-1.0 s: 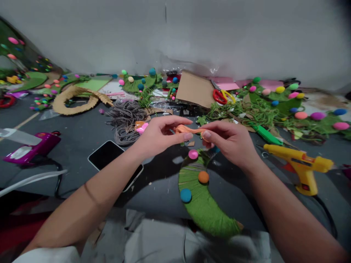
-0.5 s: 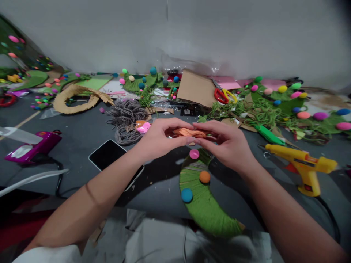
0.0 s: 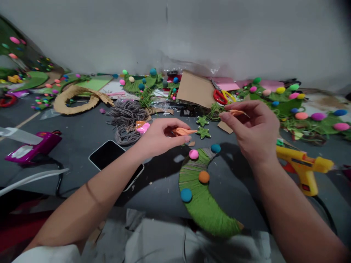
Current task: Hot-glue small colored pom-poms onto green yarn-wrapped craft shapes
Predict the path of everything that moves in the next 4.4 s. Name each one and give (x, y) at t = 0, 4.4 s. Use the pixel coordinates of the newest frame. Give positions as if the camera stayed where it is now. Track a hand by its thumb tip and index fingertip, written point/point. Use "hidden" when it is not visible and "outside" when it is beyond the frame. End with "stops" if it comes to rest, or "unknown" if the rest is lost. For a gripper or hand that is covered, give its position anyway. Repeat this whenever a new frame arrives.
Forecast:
small peach clay scrap: (236, 112) (235, 123)
left hand: (194, 140)/(190, 132) (158, 129)/(165, 111)
right hand: (225, 113)/(235, 107) (154, 184)/(138, 125)

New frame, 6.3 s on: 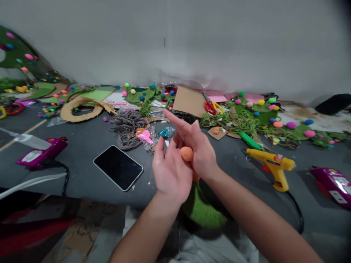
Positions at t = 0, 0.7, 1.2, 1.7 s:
peach clay ball: (187, 153) (188, 152) (183, 167) hidden
left hand: (165, 135)/(180, 124) (165, 133)/(184, 124) (159, 137)/(174, 124) (165, 140)/(172, 122)

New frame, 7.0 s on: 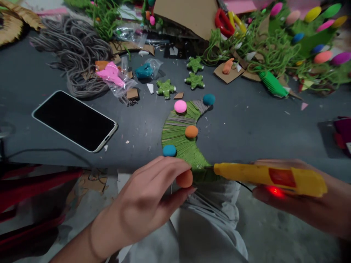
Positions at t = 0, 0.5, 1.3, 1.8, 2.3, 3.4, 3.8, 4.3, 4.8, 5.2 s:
green yarn-wrapped crescent: (181, 142) (181, 142) (181, 142) (181, 142) (181, 142) (183, 156) (167, 159) outside (36, 33) (41, 36)
peach clay ball: (184, 178) (207, 173) (200, 169) (199, 168) (198, 166) (199, 177) (186, 188) (24, 103) (41, 40) (52, 54)
teal pom-pom ball: (209, 99) (209, 99) (209, 99) (209, 99) (209, 99) (217, 106) (211, 95) outside (113, 27) (114, 32)
yellow hot glue gun: (280, 180) (306, 135) (304, 132) (303, 131) (313, 129) (302, 116) stops
left hand: (186, 186)/(194, 175) (200, 179)/(212, 160) (198, 175)/(208, 167) (191, 178)/(208, 168) (188, 214)/(191, 208) (197, 183)/(194, 194) (181, 193)/(184, 201) (48, 123)/(48, 147) (42, 61)/(54, 78) (60, 72)/(57, 82)
right hand: (257, 195)/(252, 172) (284, 137)/(274, 141) (280, 134)/(275, 132) (286, 133)/(274, 133) (290, 134)/(288, 132) (294, 169)/(292, 165) (262, 163)/(257, 166) (240, 133)/(236, 138) (194, 86)/(195, 98) (186, 89)/(187, 99)

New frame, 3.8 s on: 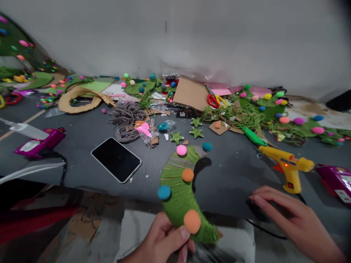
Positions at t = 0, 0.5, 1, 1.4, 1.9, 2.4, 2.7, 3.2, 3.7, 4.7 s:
green yarn-wrapped crescent: (178, 192) (103, 132) (116, 112) (117, 112) (116, 111) (107, 109) (135, 124) (188, 156) (190, 153) (190, 153)
peach clay ball: (192, 221) (108, 150) (116, 115) (117, 119) (114, 119) (101, 120) (123, 141) (178, 169) stops
teal pom-pom ball: (207, 147) (141, 96) (150, 104) (150, 105) (156, 99) (161, 93) (202, 106) (243, 161) (230, 161) (219, 147)
yellow hot glue gun: (288, 164) (288, 164) (288, 164) (288, 164) (288, 164) (288, 164) (288, 164) (288, 164) (288, 164) (278, 182)
left hand: (188, 225)/(190, 240) (114, 161)/(108, 176) (113, 124)/(115, 132) (117, 127)/(114, 133) (114, 125)/(111, 124) (104, 126)/(103, 126) (123, 145)/(126, 140) (175, 167)/(172, 159) (243, 169)/(233, 154) (229, 154)/(226, 146)
right hand: (255, 203)/(253, 207) (232, 175)/(232, 178) (196, 141)/(198, 146) (191, 142)/(192, 146) (148, 105)/(149, 105) (158, 91)/(154, 92) (203, 96)/(196, 105) (245, 162)/(243, 155) (232, 166)/(232, 152) (264, 186)/(259, 187)

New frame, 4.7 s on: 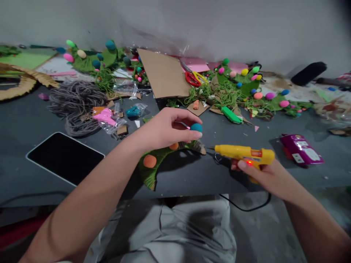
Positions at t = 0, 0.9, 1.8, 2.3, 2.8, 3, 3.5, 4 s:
teal pom-pom ball: (196, 129) (198, 132) (199, 136) (207, 151) stops
yellow hot glue gun: (250, 156) (244, 157) (254, 161) (277, 149) stops
left hand: (203, 136)/(201, 127) (204, 139)/(202, 130) (203, 142)/(203, 134) (201, 151)/(204, 151) (202, 152)/(206, 150) (203, 155)/(209, 147) (202, 150)/(203, 154) (203, 149)/(210, 144)
right hand: (237, 163)/(233, 164) (229, 163)/(227, 164) (241, 165)/(236, 162) (262, 152)/(259, 151) (260, 151)/(258, 152) stops

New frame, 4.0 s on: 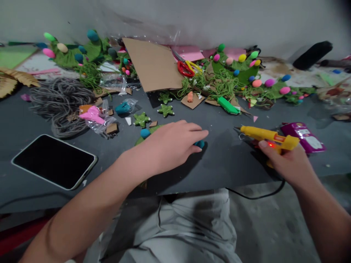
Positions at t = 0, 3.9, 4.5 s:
teal pom-pom ball: (201, 144) (95, 76) (95, 76)
yellow hot glue gun: (273, 140) (263, 125) (263, 125)
left hand: (197, 143)/(205, 138) (107, 124)/(116, 121) (137, 128)/(135, 121)

